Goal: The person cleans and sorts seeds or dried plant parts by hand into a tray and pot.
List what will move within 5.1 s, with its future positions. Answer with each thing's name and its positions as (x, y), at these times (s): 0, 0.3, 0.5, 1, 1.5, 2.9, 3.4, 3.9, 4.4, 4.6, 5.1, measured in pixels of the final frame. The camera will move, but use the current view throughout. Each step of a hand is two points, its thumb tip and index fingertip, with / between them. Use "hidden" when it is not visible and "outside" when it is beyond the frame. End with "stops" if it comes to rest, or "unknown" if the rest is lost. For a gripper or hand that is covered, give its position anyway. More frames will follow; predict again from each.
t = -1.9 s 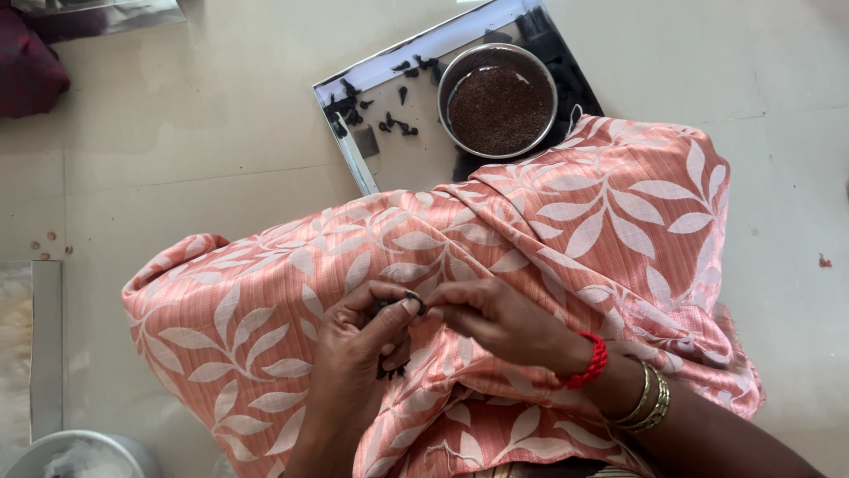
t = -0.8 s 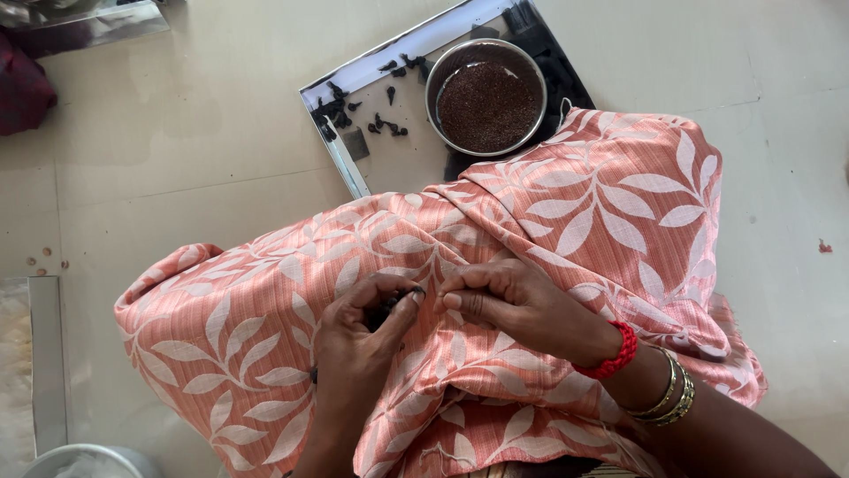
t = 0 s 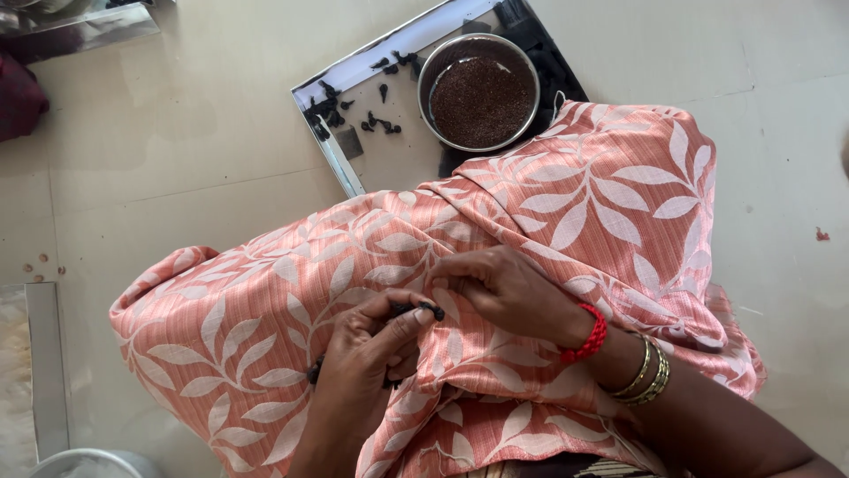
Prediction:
string of tied black bundles: (393, 316) (386, 323) (377, 313) (397, 322) (386, 319) (393, 350) (387, 331) (386, 327) (386, 340) (393, 333) (378, 348)
left hand: (418, 315)/(427, 310) (425, 310)/(426, 313) (415, 299)/(417, 299) (428, 319)/(434, 306) (422, 310)/(420, 310) (409, 299)/(416, 292) (393, 316)/(404, 305) (414, 326)/(410, 319) (410, 317)/(416, 310) (402, 316)/(415, 304) (416, 339)/(415, 327)
right hand: (452, 290)/(430, 283) (462, 277)/(447, 272) (458, 313)/(452, 314) (458, 285)/(442, 277) (471, 290)/(464, 290) (444, 307)/(399, 282) (590, 241)/(571, 238) (465, 367)/(440, 351) (436, 323)/(398, 293) (444, 334)/(401, 322) (621, 275)/(609, 270)

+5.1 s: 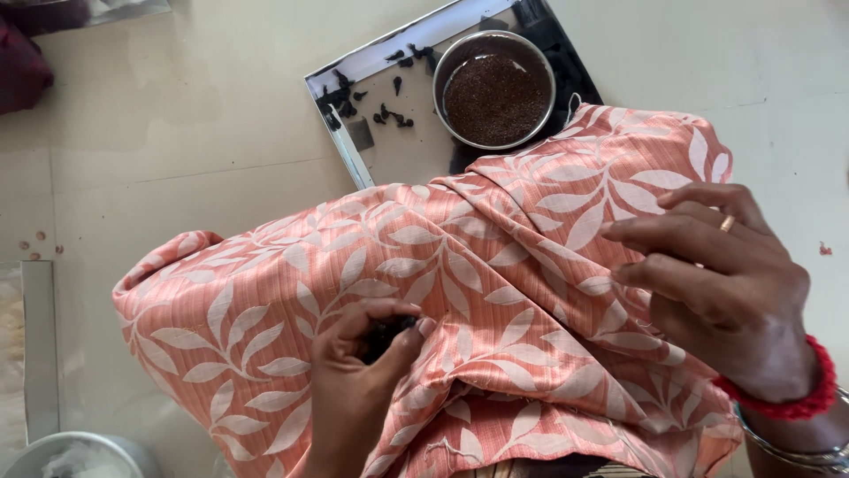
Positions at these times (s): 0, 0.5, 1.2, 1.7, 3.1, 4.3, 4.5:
string of tied black bundles: (379, 340) (355, 350) (387, 305) (391, 300) (376, 305) (410, 361) (403, 359)
small black bundle: (397, 84) (397, 84) (397, 84) hidden (418, 290) (460, 321) (441, 316)
left hand: (423, 332)/(421, 320) (485, 422)/(488, 411) (419, 298)/(425, 302) (418, 290)/(421, 290) (405, 296)/(409, 297) (456, 355)/(463, 346) (457, 351)/(459, 346)
right hand: (632, 275)/(622, 269) (459, 308)/(451, 300) (461, 185)/(465, 179) (395, 83)/(381, 88) (430, 317)/(407, 267) (461, 353)/(462, 344) (493, 297)/(481, 294)

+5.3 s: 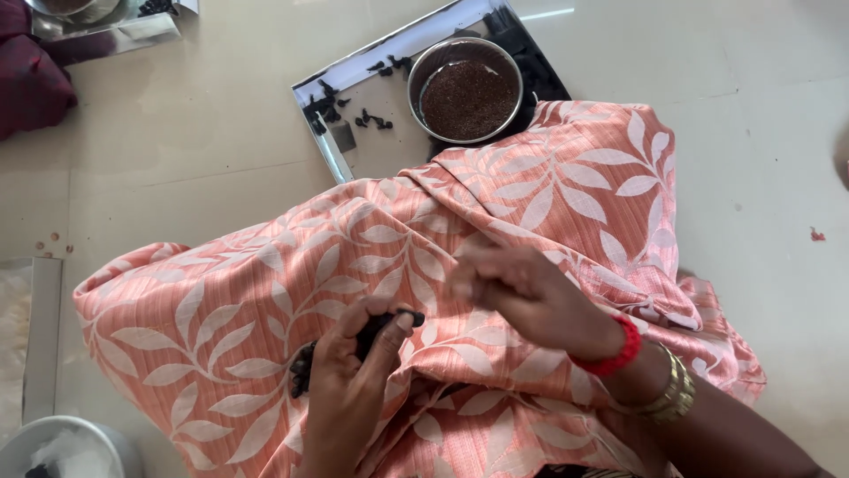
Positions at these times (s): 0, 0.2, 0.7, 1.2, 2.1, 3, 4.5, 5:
string of tied black bundles: (366, 339) (370, 340) (371, 340) (362, 346) (376, 337) (333, 332) (375, 332) (371, 337)
left hand: (408, 324)/(411, 317) (411, 323)/(417, 314) (416, 328)/(420, 325) (399, 312)/(407, 308) (416, 321)/(419, 315) (349, 320)/(357, 316) (409, 326)/(424, 322) (416, 322)/(420, 313)
right hand: (455, 293)/(462, 303) (443, 385)/(434, 377) (478, 336)/(469, 350) (436, 332)/(395, 302) (455, 363)/(428, 331) (424, 361)/(404, 349) (452, 331)/(424, 283) (435, 320)/(389, 270)

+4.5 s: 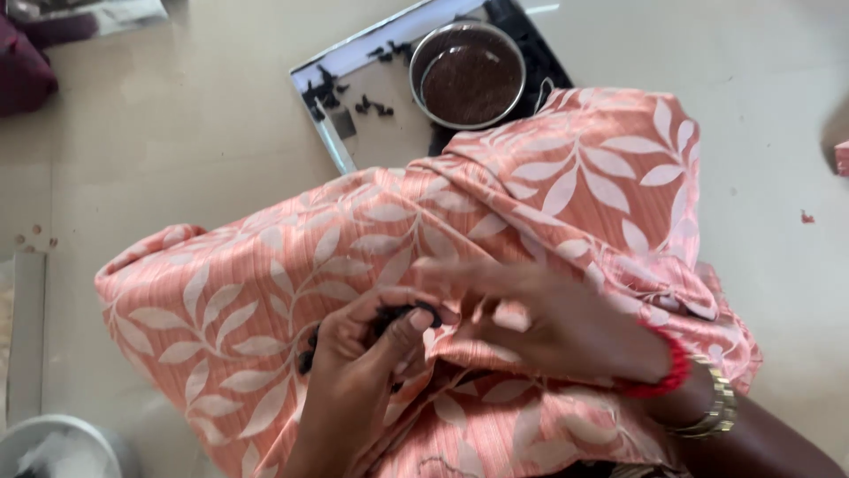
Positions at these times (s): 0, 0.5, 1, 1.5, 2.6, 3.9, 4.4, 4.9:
string of tied black bundles: (379, 327) (374, 331) (369, 328) (361, 320) (372, 298) (375, 308) (384, 314) (385, 312)
small black bundle: (378, 108) (378, 108) (378, 108) (378, 108) (338, 119) (427, 307) (451, 304) (439, 289)
left hand: (415, 320)/(429, 315) (421, 316)/(424, 307) (388, 315)/(398, 306) (400, 303)/(394, 301) (393, 268)/(394, 270) (412, 304)/(413, 302) (428, 307)/(433, 298) (424, 298)/(426, 292)
right hand: (459, 325)/(430, 276) (440, 314)/(392, 262) (546, 269)/(491, 254) (589, 234)/(580, 228) (354, 121)/(351, 122) (452, 300)/(437, 292) (444, 319)/(431, 318) (475, 328)/(464, 327)

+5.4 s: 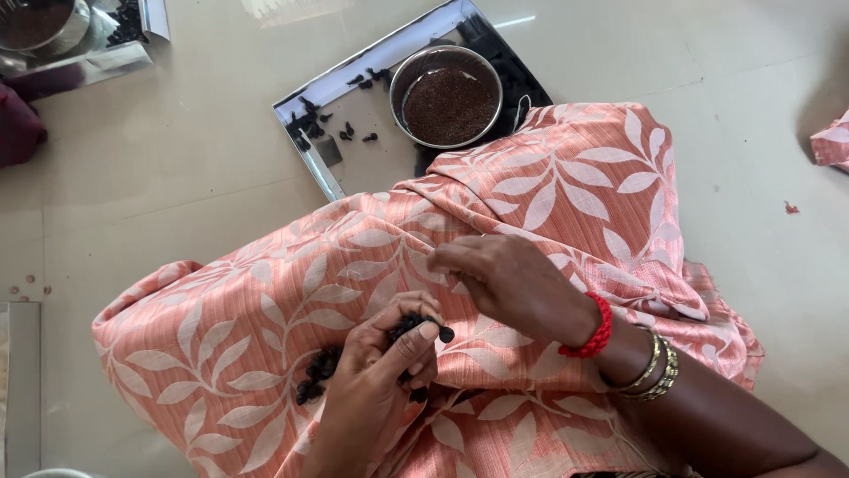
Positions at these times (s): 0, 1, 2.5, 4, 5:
string of tied black bundles: (395, 335) (372, 336) (365, 338) (373, 341) (370, 328)
left hand: (427, 328)/(434, 325) (412, 326)/(417, 322) (408, 319)/(407, 312) (415, 324)/(423, 312) (408, 310)/(413, 303)
right hand: (454, 276)/(435, 267) (483, 305)/(482, 315) (472, 356)/(446, 345) (554, 233)/(536, 226) (498, 345)/(475, 341)

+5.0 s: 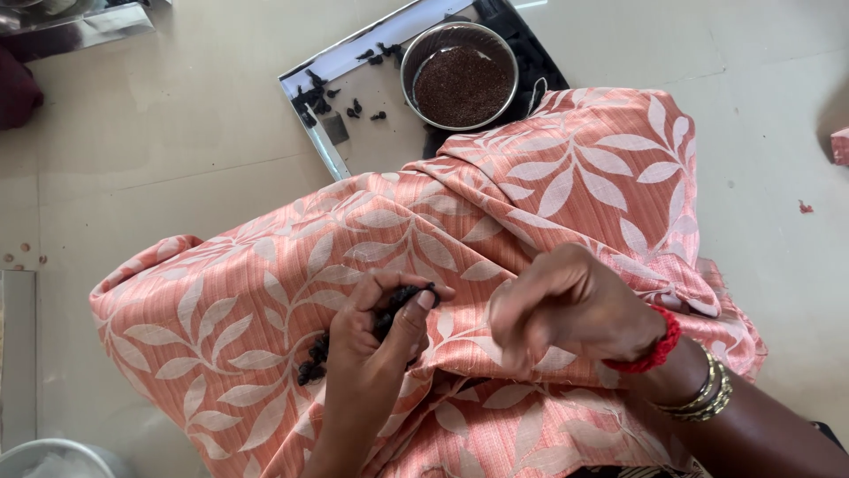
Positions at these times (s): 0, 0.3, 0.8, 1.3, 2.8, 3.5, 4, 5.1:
string of tied black bundles: (385, 316) (396, 316) (384, 321) (381, 324) (364, 291) (345, 288) (356, 260) (364, 236)
small black bundle: (379, 116) (379, 116) (379, 116) (379, 116) (379, 116) (317, 150) (372, 203) (408, 213)
left hand: (425, 299)/(430, 293) (433, 306)/(437, 295) (421, 307)/(424, 301) (416, 315)/(422, 303) (392, 271)/(394, 271) (359, 249)/(366, 249) (374, 222)/(382, 216) (403, 227)/(404, 224)
right hand: (521, 341)/(497, 337) (536, 219)/(526, 157) (451, 314)/(405, 274) (495, 291)/(461, 286) (409, 125)/(394, 115) (332, 154)/(333, 160) (389, 215)/(384, 208) (459, 206)/(456, 227)

